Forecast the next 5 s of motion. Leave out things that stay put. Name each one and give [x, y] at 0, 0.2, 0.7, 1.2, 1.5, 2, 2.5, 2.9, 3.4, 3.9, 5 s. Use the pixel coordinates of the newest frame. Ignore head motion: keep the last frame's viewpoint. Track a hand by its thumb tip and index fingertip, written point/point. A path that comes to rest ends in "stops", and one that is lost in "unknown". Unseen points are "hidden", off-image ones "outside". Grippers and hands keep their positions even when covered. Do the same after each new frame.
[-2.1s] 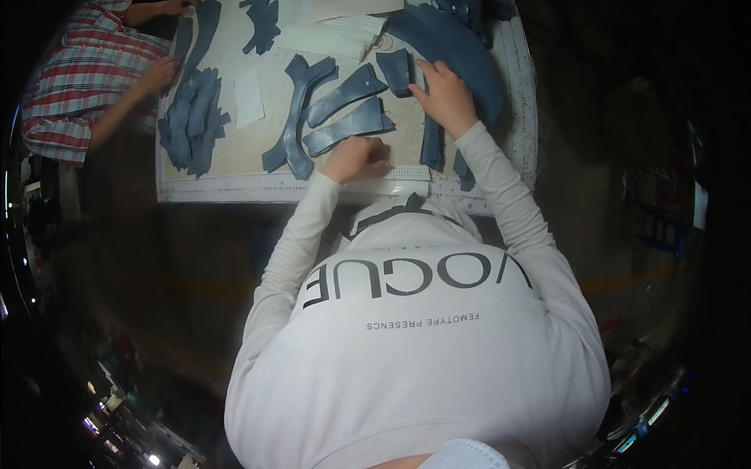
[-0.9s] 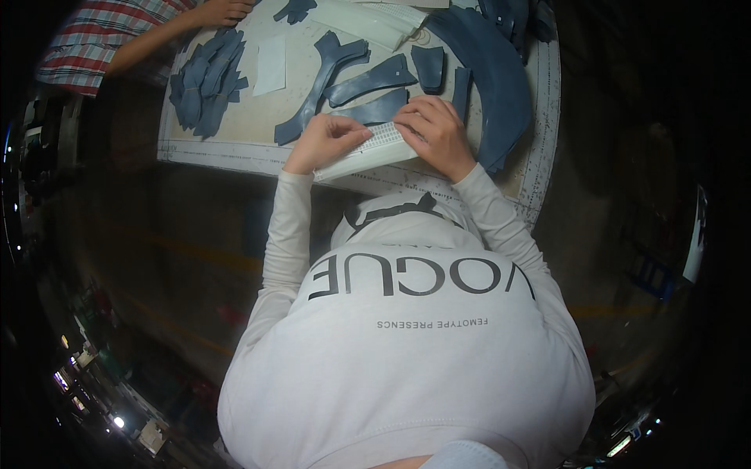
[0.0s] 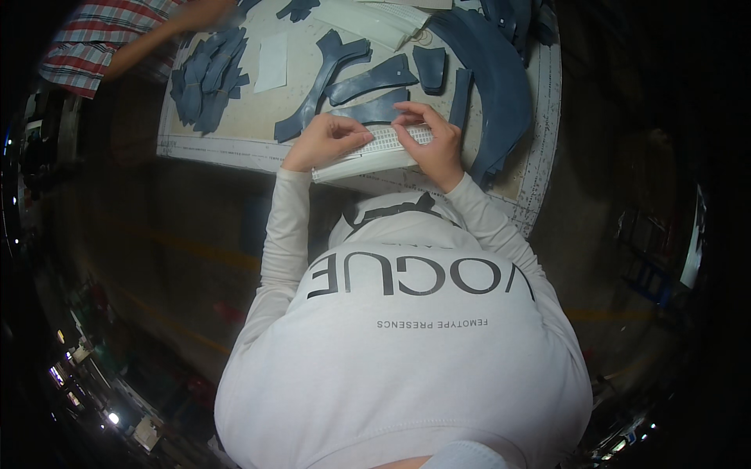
white sticker label sheet: [373, 154] [374, 154] [371, 159] [367, 165] [366, 167] [370, 173] [374, 175] [387, 172] stops
left hand: [368, 139]/[368, 141] [369, 140]/[369, 143] [369, 143]/[369, 146] [370, 148]/[371, 149] [368, 147]/[370, 148] [374, 155]/[376, 153] [376, 155]/[378, 158] [370, 148]/[376, 143] [392, 127]/[391, 105] [389, 121]/[387, 102] [397, 127]/[392, 108]
right hand: [401, 128]/[396, 105] [394, 136]/[384, 107] [393, 143]/[382, 113] [382, 147]/[359, 126] [382, 149]/[355, 130] [388, 148]/[365, 113] [388, 147]/[388, 99] [409, 116]/[405, 96] [405, 114]/[407, 112] [413, 102]/[414, 99] [407, 106]/[396, 84]

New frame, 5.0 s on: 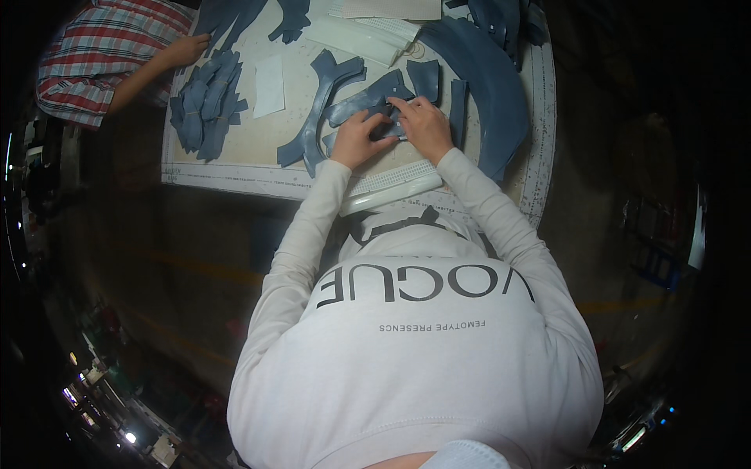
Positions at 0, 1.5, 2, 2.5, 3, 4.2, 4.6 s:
left hand: [394, 139]/[388, 121] [387, 135]/[385, 124] [393, 145]/[386, 127] [389, 130]/[385, 116] [388, 135]/[382, 119] [381, 131]/[377, 120] [386, 136]/[381, 122]
right hand: [403, 118]/[390, 98] [416, 113]/[411, 94] [406, 126]/[395, 109] [414, 104]/[407, 79] [399, 116]/[382, 96] [410, 109]/[403, 99] [401, 114]/[391, 106]

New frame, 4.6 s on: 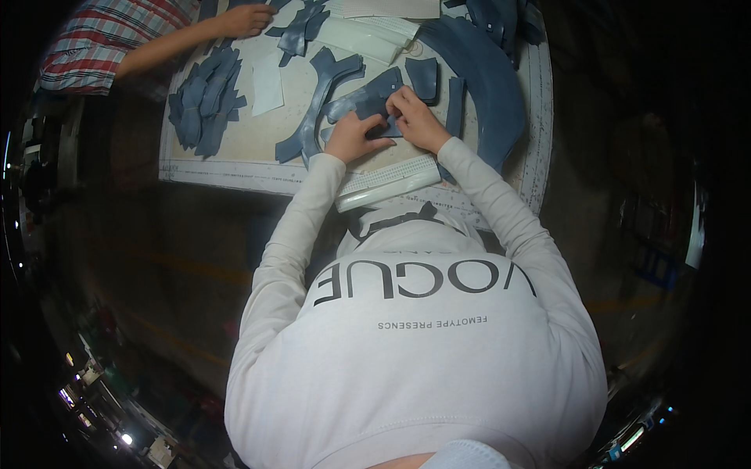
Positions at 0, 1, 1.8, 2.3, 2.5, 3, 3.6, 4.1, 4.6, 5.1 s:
left hand: [387, 140]/[383, 126] [385, 135]/[380, 126] [351, 98]/[345, 86] [371, 156]/[368, 146] [374, 192]/[365, 179] [363, 175]/[363, 169] [370, 161]/[371, 163] [377, 173]/[377, 167] [375, 167]/[376, 168] [368, 167]/[372, 170]
right hand: [402, 118]/[393, 110] [405, 105]/[401, 99] [392, 82]/[395, 70] [396, 107]/[392, 98] [393, 164]/[392, 158] [395, 153]/[397, 149] [394, 161]/[390, 154] [392, 167]/[393, 161] [391, 159]/[389, 147] [385, 168]/[370, 148]

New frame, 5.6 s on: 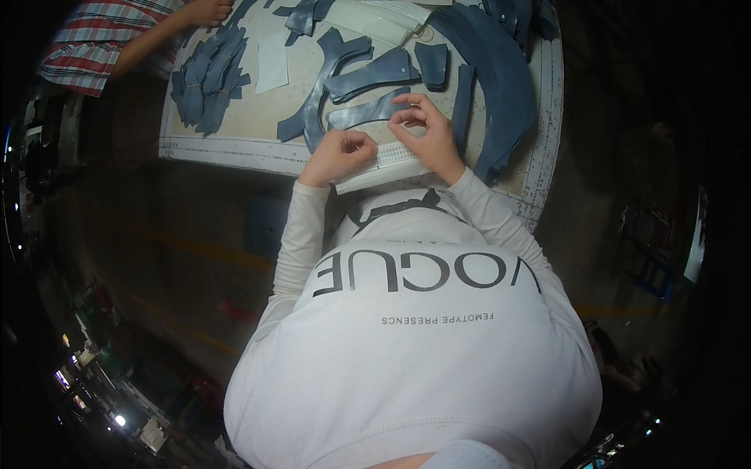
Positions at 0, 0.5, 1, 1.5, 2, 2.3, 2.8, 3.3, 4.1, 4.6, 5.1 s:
stack of long flared blue leather pieces: [370, 111] [376, 111] [376, 110] [376, 109] [374, 108] [375, 109] [375, 109] [375, 109] [375, 107] [385, 81] hidden
left hand: [372, 151]/[373, 153] [394, 119]/[395, 98] [393, 124]/[392, 104] [394, 124]/[398, 105] [390, 118]/[392, 101] [395, 123]/[393, 102] [391, 121]/[392, 100] [391, 120]/[394, 102] [378, 116]/[374, 101] [360, 91]/[361, 76] [375, 91]/[367, 64]
right hand: [392, 125]/[394, 101] [406, 106]/[408, 102] [411, 100]/[414, 96] [407, 110]/[409, 108] [422, 101]/[424, 100] [406, 111]/[406, 108] [409, 104]/[406, 90] [415, 97]/[413, 86] [420, 90]/[423, 80] [421, 68]/[411, 59] [401, 90]/[372, 58]

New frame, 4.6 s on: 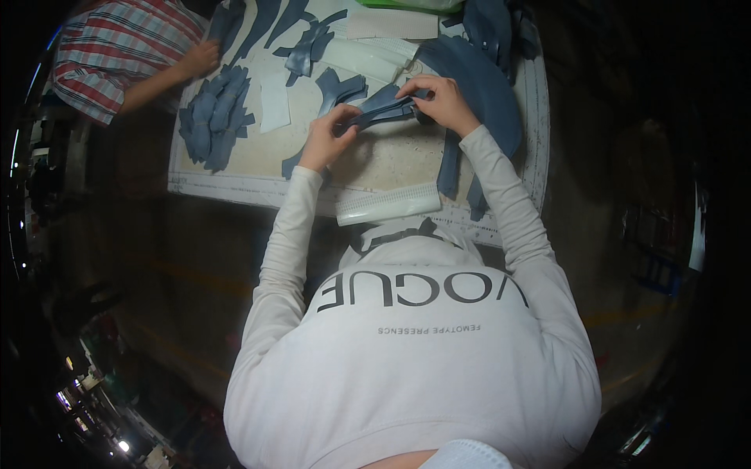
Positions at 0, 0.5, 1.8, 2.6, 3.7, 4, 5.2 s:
white sticker label sheet: [388, 204] [388, 204] [388, 204] [388, 204] [388, 204] [388, 204] [389, 176]
stack of long flared blue leather pieces: [378, 106] [376, 111] [379, 130] [375, 131] [253, 149] stops
stack of short tapered blue leather pieces: [420, 97] [420, 97] [420, 97] [420, 97] [402, 110] [386, 123] [375, 120]
left hand: [357, 128]/[357, 114] [372, 127]/[363, 101] [376, 127]/[387, 115] [383, 144]/[378, 122] [371, 119]/[364, 108] [384, 130]/[377, 126] [393, 173]/[391, 157]
right hand: [412, 102]/[402, 94] [395, 124]/[366, 95] [419, 80]/[409, 72] [399, 128]/[377, 91] [392, 114]/[402, 101] [398, 78]/[402, 66] [414, 143]/[408, 128]

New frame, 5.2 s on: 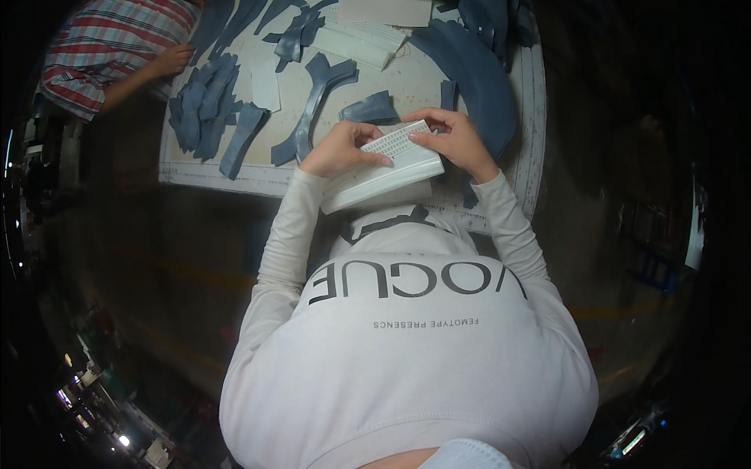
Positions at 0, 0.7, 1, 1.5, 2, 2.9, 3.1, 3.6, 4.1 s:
left hand: [388, 167]/[386, 149] [378, 154]/[374, 154] [379, 154]/[373, 155] [380, 153]/[375, 153] [389, 153]/[382, 155] [383, 146]/[381, 155] [382, 149]/[382, 154] [382, 151]/[376, 158] [380, 155]/[380, 159]
right hand: [410, 138]/[405, 122] [404, 147]/[403, 140] [403, 146]/[406, 143] [405, 137]/[408, 139] [396, 145]/[397, 139] [402, 143]/[404, 137] [403, 146]/[405, 131] [397, 148]/[386, 130] [400, 148]/[397, 118]

